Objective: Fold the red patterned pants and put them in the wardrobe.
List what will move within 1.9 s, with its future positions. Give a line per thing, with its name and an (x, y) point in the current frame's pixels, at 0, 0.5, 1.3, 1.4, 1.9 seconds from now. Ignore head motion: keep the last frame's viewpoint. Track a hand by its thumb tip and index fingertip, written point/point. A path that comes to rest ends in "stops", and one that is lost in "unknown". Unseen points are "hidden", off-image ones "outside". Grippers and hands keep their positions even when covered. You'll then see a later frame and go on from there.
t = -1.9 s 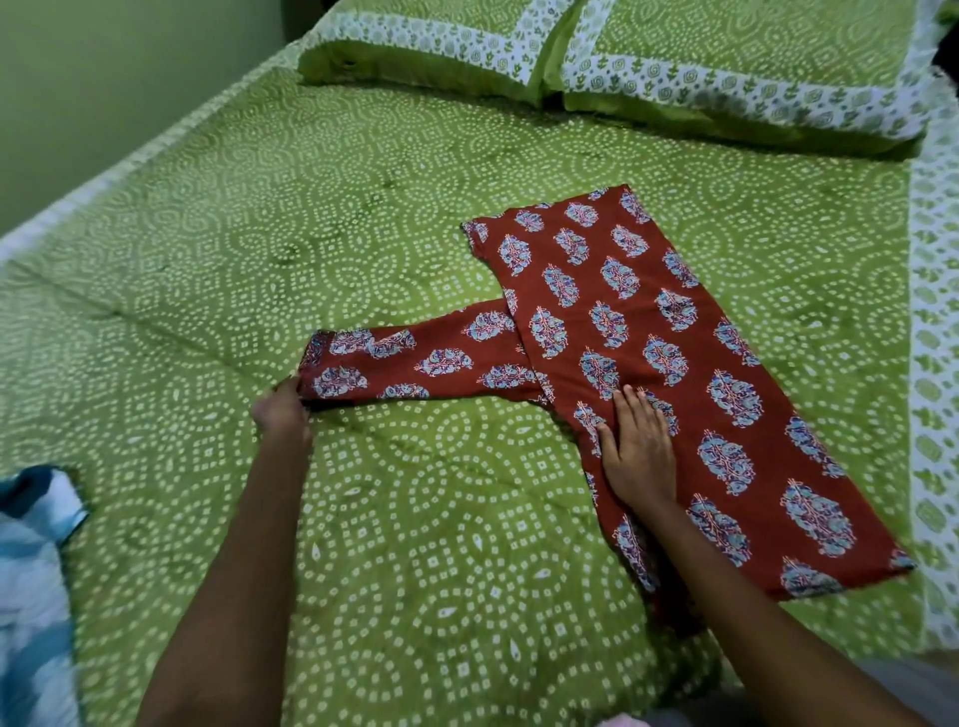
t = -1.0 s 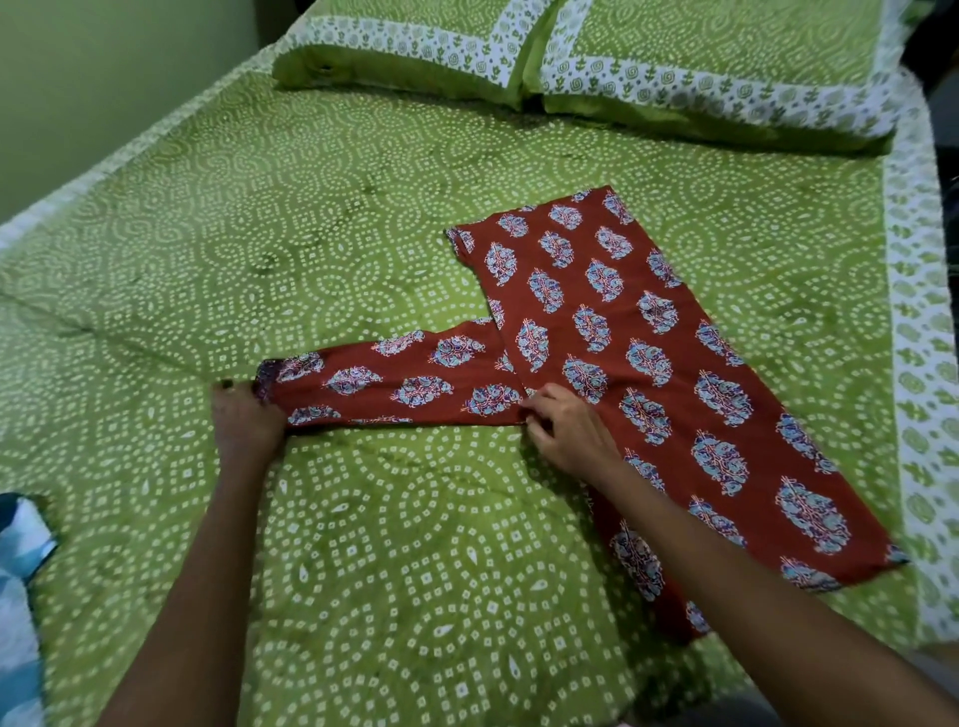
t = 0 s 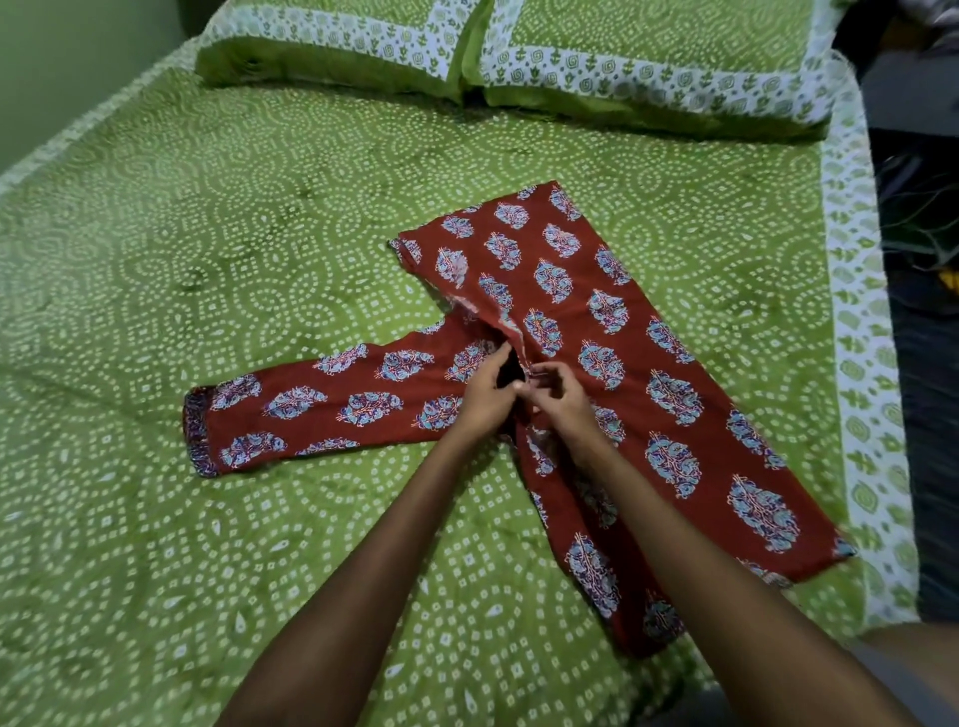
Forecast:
red patterned garment: (557, 351) (565, 371) (579, 385) (573, 391) (571, 390)
left hand: (509, 391)/(518, 351) (480, 441)/(495, 450) (512, 436)/(524, 422) (517, 423)/(525, 423) (533, 411)/(537, 400)
right hand: (522, 381)/(530, 376) (583, 381)/(576, 380) (539, 353)/(522, 361) (548, 347)/(529, 356) (549, 343)/(525, 344)

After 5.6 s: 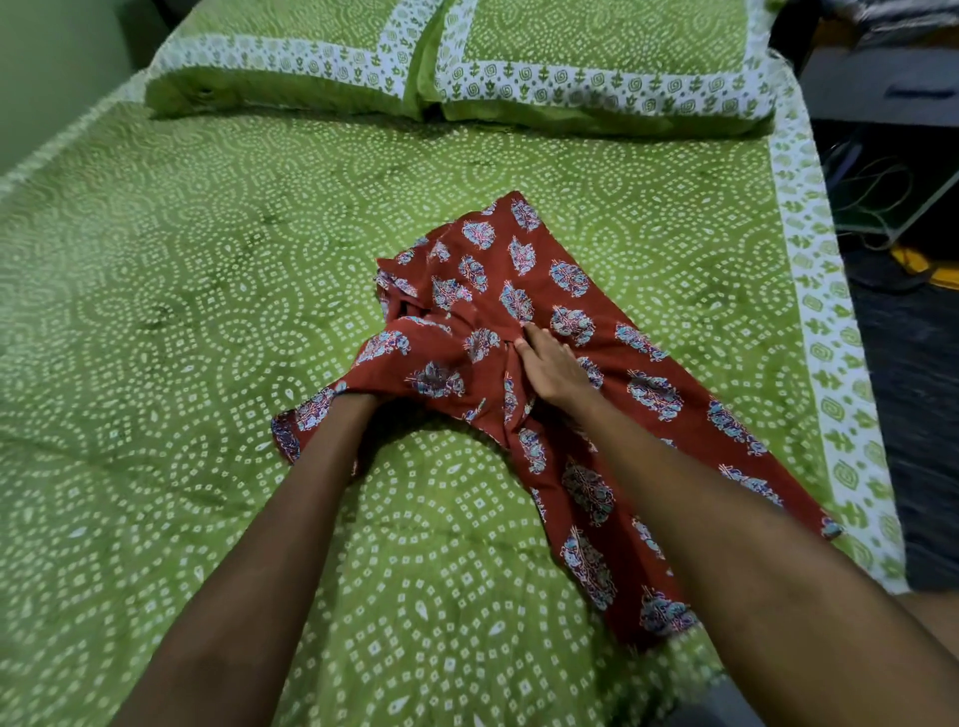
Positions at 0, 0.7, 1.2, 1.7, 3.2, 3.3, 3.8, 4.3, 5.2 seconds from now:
red patterned garment: (524, 387) (527, 392) (528, 397) (531, 410) (486, 428) (479, 428) (397, 466) (390, 467) (450, 447)
left hand: (283, 438)/(317, 407) (317, 422)/(299, 413) (250, 473)/(215, 469) (179, 551)/(146, 546) (140, 568)/(142, 556) (146, 570)/(157, 555) (222, 545)/(139, 497) (244, 603)/(219, 551) (208, 564)/(201, 557)
right hand: (518, 340)/(527, 323) (515, 344)/(524, 324) (505, 369)/(519, 333) (400, 472)/(390, 453) (248, 483)/(225, 494) (250, 492)/(228, 497) (313, 364)/(322, 309) (315, 324)/(324, 235) (401, 397)/(390, 382)

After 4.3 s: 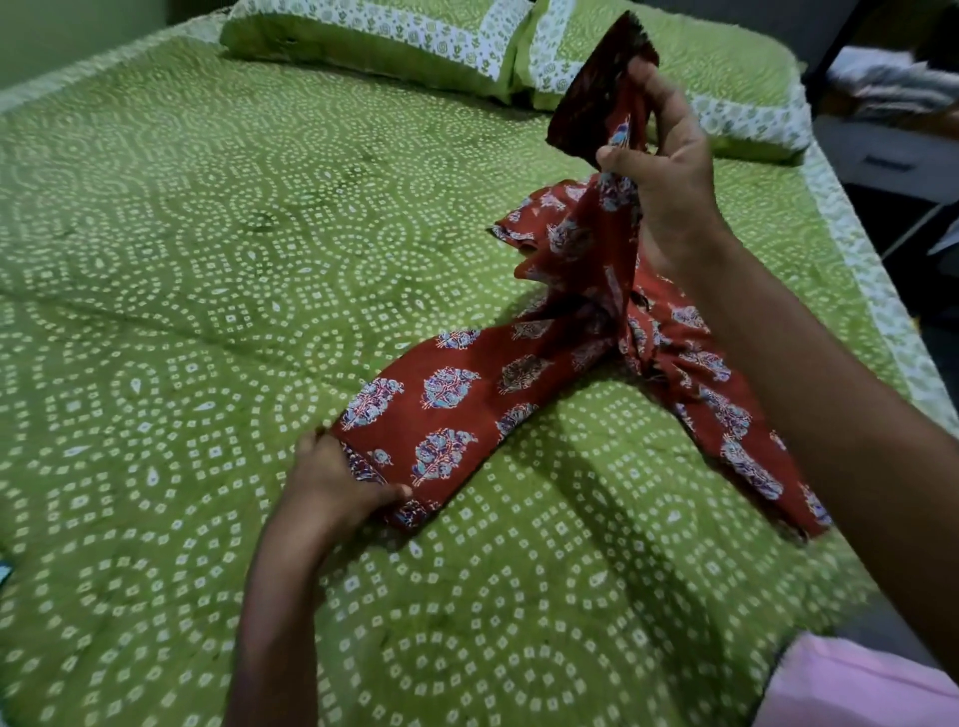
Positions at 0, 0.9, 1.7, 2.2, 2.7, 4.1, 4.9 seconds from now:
red patterned garment: (629, 322) (618, 348) (626, 356) (617, 341) (612, 342) (609, 336) (660, 339)
left hand: (406, 488)/(356, 445) (365, 446)/(351, 441) (360, 405)/(357, 410) (320, 383)/(332, 435) (341, 442)/(319, 459) (322, 420)/(293, 415) (358, 393)/(321, 367)
right hand: (594, 170)/(622, 88) (532, 319)/(514, 309) (519, 543)/(520, 524) (346, 463)/(358, 448) (434, 506)/(414, 497) (551, 275)/(540, 251) (520, 422)/(510, 379)

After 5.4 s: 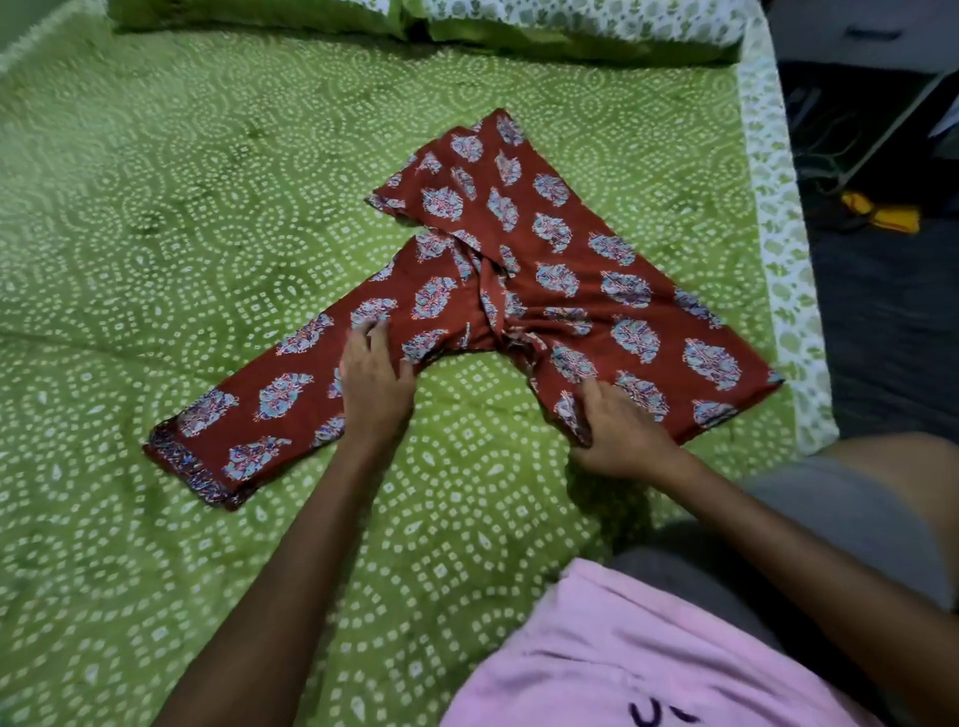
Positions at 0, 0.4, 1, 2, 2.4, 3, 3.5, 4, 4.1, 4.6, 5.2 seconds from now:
red patterned garment: (517, 292) (543, 303) (558, 308) (523, 315) (514, 306) (515, 295) (520, 310) stops
left hand: (405, 354)/(381, 322) (653, 491)/(618, 441) (643, 481)/(636, 473) (425, 237)/(415, 237) (387, 188)/(378, 190) (381, 184)/(374, 189) (403, 197)/(372, 178) (370, 187)/(367, 177) (389, 181)/(369, 161) (397, 195)/(368, 174) (377, 194)/(351, 174)
right hand: (565, 441)/(578, 378) (668, 453)/(634, 414) (788, 367)/(759, 359) (568, 321)/(577, 310) (509, 287)/(519, 294) (391, 203)/(402, 200) (506, 140)/(499, 121) (513, 131)/(515, 131) (516, 130)/(517, 129) (428, 169)/(437, 172) (511, 348)/(504, 317)

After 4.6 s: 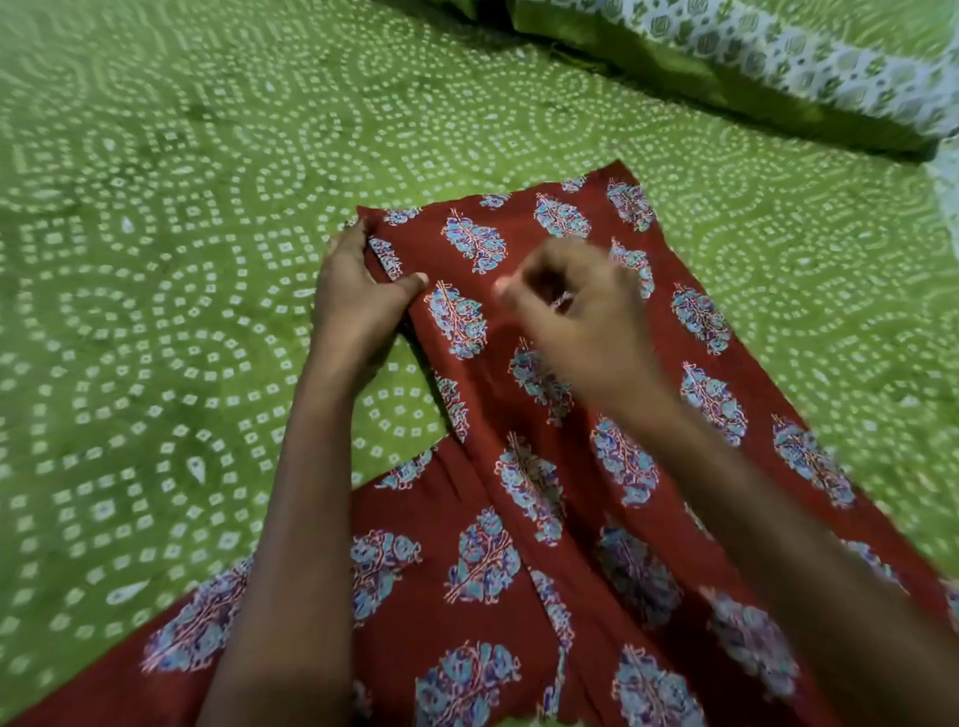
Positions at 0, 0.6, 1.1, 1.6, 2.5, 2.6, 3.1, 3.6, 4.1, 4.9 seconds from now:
red patterned garment: (599, 487) (621, 511) (618, 527) (610, 525) (610, 525) (610, 525) (610, 525) (610, 525) (610, 525) (711, 681)
left hand: (430, 276)/(384, 225) (395, 268)/(352, 221) (416, 318)/(399, 284) (657, 498)/(605, 416) outside/(937, 680) outside/(913, 639) (633, 349)/(616, 287) (775, 646)/(688, 516) (244, 696)/(156, 611) outside
right hand: (513, 265)/(525, 271) (611, 634)/(611, 579) outside (720, 544)/(750, 468) outside outside (855, 648)/(826, 564) (917, 715)/(847, 560) (866, 694)/(914, 618) outside/(427, 722)

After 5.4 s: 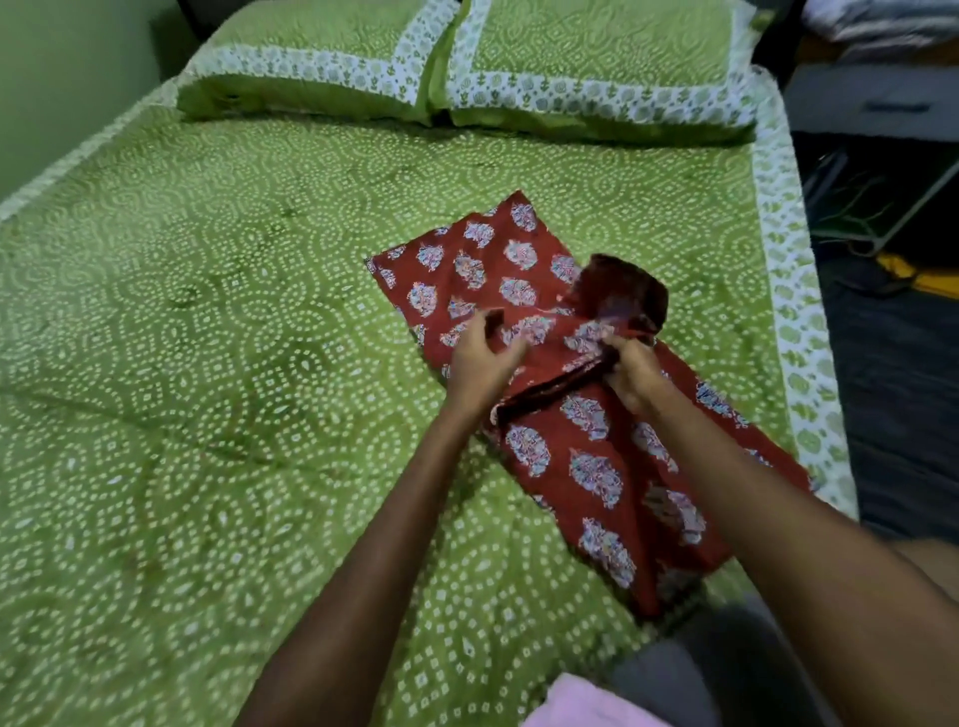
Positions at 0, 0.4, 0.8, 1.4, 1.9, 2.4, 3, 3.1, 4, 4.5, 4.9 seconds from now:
left hand: (530, 330)/(504, 312) (498, 417)/(495, 385) (514, 386)/(492, 383) (535, 396)/(468, 338) (519, 338)/(478, 310) (554, 363)/(496, 330) (560, 364)/(494, 329) (560, 365)/(494, 330) (559, 369)/(491, 328) (662, 506)/(630, 435) (647, 609)/(668, 528)
right hand: (592, 333)/(588, 334) (608, 312)/(617, 318) (637, 317)/(658, 301) (617, 300)/(647, 297) (580, 295)/(571, 278) (591, 310)/(594, 281) (637, 295)/(654, 296) (611, 317)/(615, 303) (592, 357)/(623, 316) (696, 442)/(688, 390) (817, 499)/(761, 444)

